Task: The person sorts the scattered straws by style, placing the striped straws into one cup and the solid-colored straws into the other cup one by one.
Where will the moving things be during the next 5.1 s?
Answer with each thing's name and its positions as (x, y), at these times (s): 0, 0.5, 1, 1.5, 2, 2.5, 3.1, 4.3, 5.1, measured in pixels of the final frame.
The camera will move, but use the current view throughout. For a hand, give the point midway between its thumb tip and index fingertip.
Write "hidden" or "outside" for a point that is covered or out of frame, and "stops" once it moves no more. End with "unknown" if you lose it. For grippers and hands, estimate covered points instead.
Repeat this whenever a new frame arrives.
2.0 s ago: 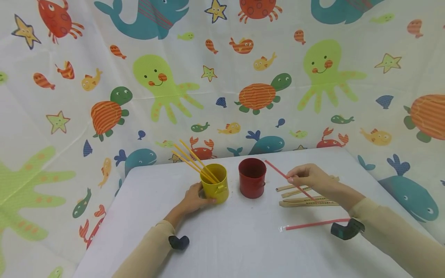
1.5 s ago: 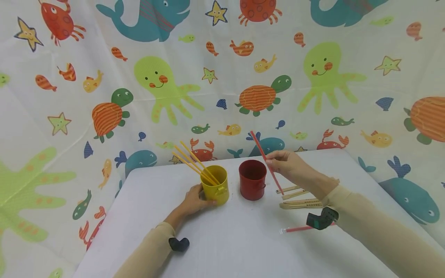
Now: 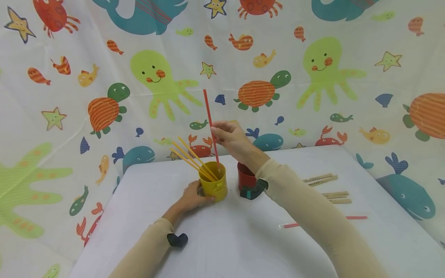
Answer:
red plastic straw: (212, 129) (197, 141) (187, 157) (188, 164) stops
red plastic straw: (297, 225) (297, 225) (297, 225) (297, 225) (297, 225) (297, 225) (297, 225) (322, 222) (324, 217)
right hand: (207, 128) (192, 144) (185, 162) (188, 162) (203, 159) (225, 165) (264, 188) (309, 220) (307, 218)

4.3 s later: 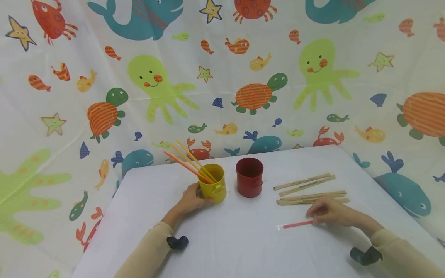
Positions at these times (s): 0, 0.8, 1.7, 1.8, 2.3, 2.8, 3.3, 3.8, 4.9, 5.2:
red plastic straw: (319, 221) (322, 216) (299, 198) (296, 197) (276, 191) (259, 175) (240, 157) (218, 139) (194, 149) (190, 158)
right hand: (307, 220) (305, 218) (287, 194) (284, 193) (268, 188) (251, 171) (234, 153) (213, 135) (189, 148) (185, 159)

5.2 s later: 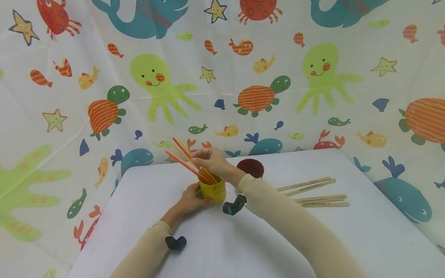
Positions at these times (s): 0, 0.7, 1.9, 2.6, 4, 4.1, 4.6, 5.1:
left hand: (206, 192) (206, 192) (202, 192) (190, 200) (237, 196) (239, 193) (242, 183) (245, 183)
right hand: (186, 160) (184, 172) (195, 168) (217, 164) (274, 166) (278, 168) (289, 179) (293, 186)

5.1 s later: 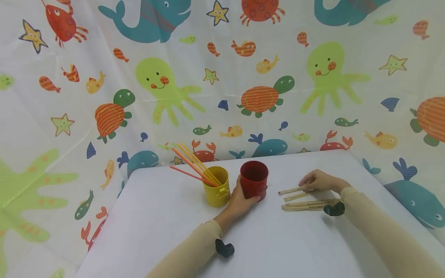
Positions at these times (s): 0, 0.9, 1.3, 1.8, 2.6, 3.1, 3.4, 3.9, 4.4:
tan paper-wrapped straw: (306, 188) (305, 187) (303, 178) (290, 156) (270, 137) (252, 138) (246, 154) (244, 171) (244, 177)
right hand: (298, 188) (298, 188) (296, 179) (287, 157) (264, 134) (246, 133) (238, 149) (241, 164) (250, 159)

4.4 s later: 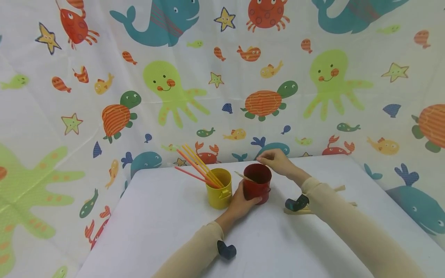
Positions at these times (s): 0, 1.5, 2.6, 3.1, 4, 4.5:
tan paper-wrapped straw: (339, 189) (317, 195) (305, 164) (281, 139) (252, 162) (247, 172)
right hand: (254, 161) (309, 199) (296, 160) (276, 137) (245, 160) (243, 173)

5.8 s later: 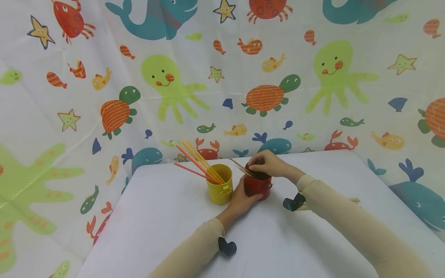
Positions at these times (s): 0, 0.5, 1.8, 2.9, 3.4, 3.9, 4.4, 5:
tan paper-wrapped straw: (353, 200) (353, 200) (353, 200) (322, 207) (323, 205) (318, 186) (305, 163) (284, 144)
right hand: (245, 168) (259, 164) (302, 201) (315, 209) (316, 207) (312, 187) (302, 164) (279, 146)

